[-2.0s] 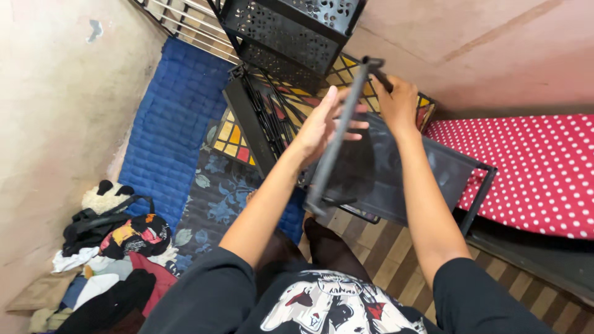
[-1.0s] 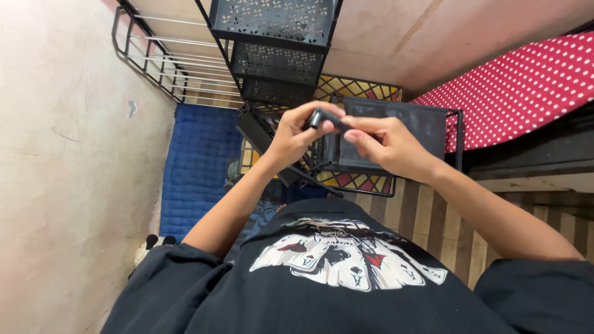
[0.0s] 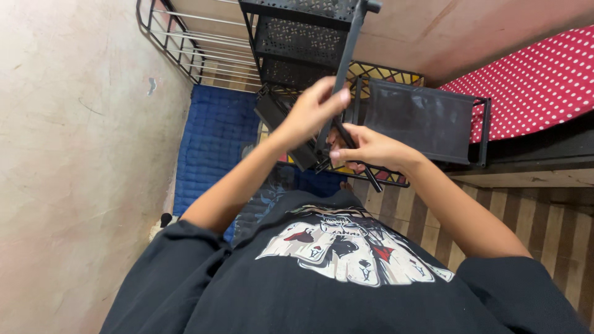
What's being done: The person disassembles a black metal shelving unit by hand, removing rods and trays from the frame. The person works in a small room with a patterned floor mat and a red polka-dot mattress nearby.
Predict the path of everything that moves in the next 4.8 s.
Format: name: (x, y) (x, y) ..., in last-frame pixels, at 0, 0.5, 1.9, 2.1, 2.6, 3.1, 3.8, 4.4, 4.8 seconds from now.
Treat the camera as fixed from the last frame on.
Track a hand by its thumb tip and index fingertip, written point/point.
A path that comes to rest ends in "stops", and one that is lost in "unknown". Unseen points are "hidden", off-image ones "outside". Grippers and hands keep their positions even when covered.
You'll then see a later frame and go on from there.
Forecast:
black plastic side connector bar: (341, 76) (344, 73) (321, 130) (320, 139) (287, 161) (274, 132) (262, 111) hidden hidden
short black metal rod: hidden hidden (401, 119) (370, 143) hidden hidden hidden hidden hidden
short black metal rod: (358, 156) (377, 152) (414, 120) (379, 125) hidden hidden hidden hidden hidden
black shoe rack frame: (418, 125) (418, 125) (418, 125) (418, 125) (418, 125) (418, 125) (418, 125) (418, 125) (349, 144)
gray fabric shelf with rods: (420, 121) (420, 121) (420, 121) (420, 121) (420, 121) (420, 121) (420, 121) (420, 121) (358, 140)
left hand: (347, 93)/(349, 85) (345, 105)/(346, 105) (309, 71)/(343, 66) (303, 70)/(336, 68) (279, 131)/(284, 128) (262, 148)/(263, 143) (290, 154)/(293, 149) (340, 180)/(355, 155) (301, 155)/(318, 140)
right hand: (332, 153)/(330, 147) (348, 154)/(349, 163) (390, 99)/(386, 104) (368, 97)/(360, 110) (278, 149)/(279, 145) (276, 139)/(280, 128) (268, 127)/(272, 115) (389, 173)/(395, 162) (427, 186)/(436, 181)

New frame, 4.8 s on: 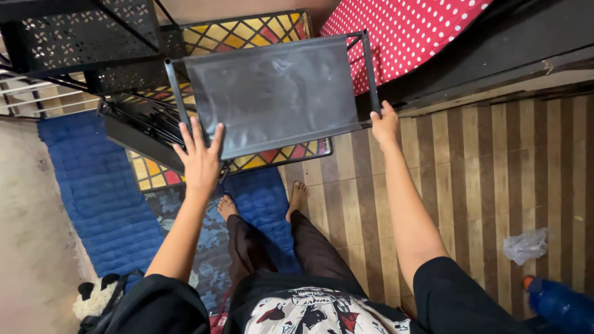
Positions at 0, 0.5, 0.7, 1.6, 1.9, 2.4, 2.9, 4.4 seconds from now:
black shoe rack frame: (274, 100) (237, 103) (227, 99) (228, 94) (234, 95) (252, 120) (244, 128) (264, 129)
gray fabric shelf with rods: (274, 97) (233, 102) (220, 98) (219, 97) (225, 99) (247, 117) (241, 121) (252, 128)
left hand: (209, 150)/(220, 123) (175, 155)/(170, 117) (288, 163)/(289, 131) (325, 138)/(325, 130) (339, 144)/(330, 136) (352, 182)/(339, 172) (350, 84)/(347, 81) (247, 114)/(244, 100)
right hand: (373, 113)/(381, 103) (345, 132)/(346, 120) (339, 127)/(336, 117) (341, 110)/(341, 100) (348, 111)/(347, 104) (360, 77)/(350, 83) (362, 81)/(348, 92) (352, 79)/(373, 75)

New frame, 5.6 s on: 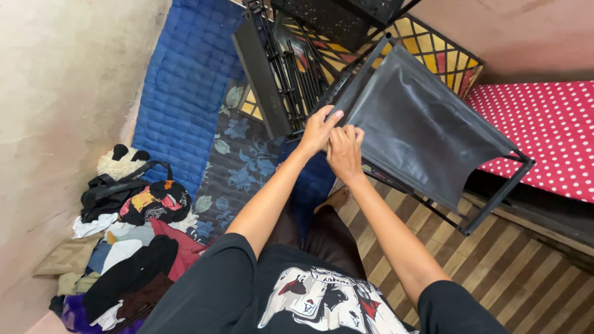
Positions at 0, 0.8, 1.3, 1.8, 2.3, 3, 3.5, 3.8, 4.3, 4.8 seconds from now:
black shoe rack frame: (422, 137) (427, 141) (429, 137) (421, 147) (412, 151) (413, 156) (430, 154) stops
gray fabric shelf with rods: (422, 125) (425, 125) (427, 125) (427, 123) (433, 125) (439, 127) (473, 139) (477, 150) (495, 149) (517, 165)
left hand: (340, 112)/(339, 109) (335, 111)/(334, 116) (343, 104)/(344, 111) (355, 80)/(352, 71) (378, 63)/(376, 51) (377, 67)/(379, 41) (372, 136)/(361, 116) (385, 115)/(387, 112) (473, 127)/(479, 115) (546, 86)/(547, 103)
right hand: (328, 140)/(329, 138) (333, 138)/(341, 141) (339, 137)/(341, 124) (363, 109)/(374, 97) (381, 66)/(381, 61) (378, 78)/(385, 70) (423, 92)/(429, 84) (477, 105)/(475, 98) (570, 108)/(568, 96) outside

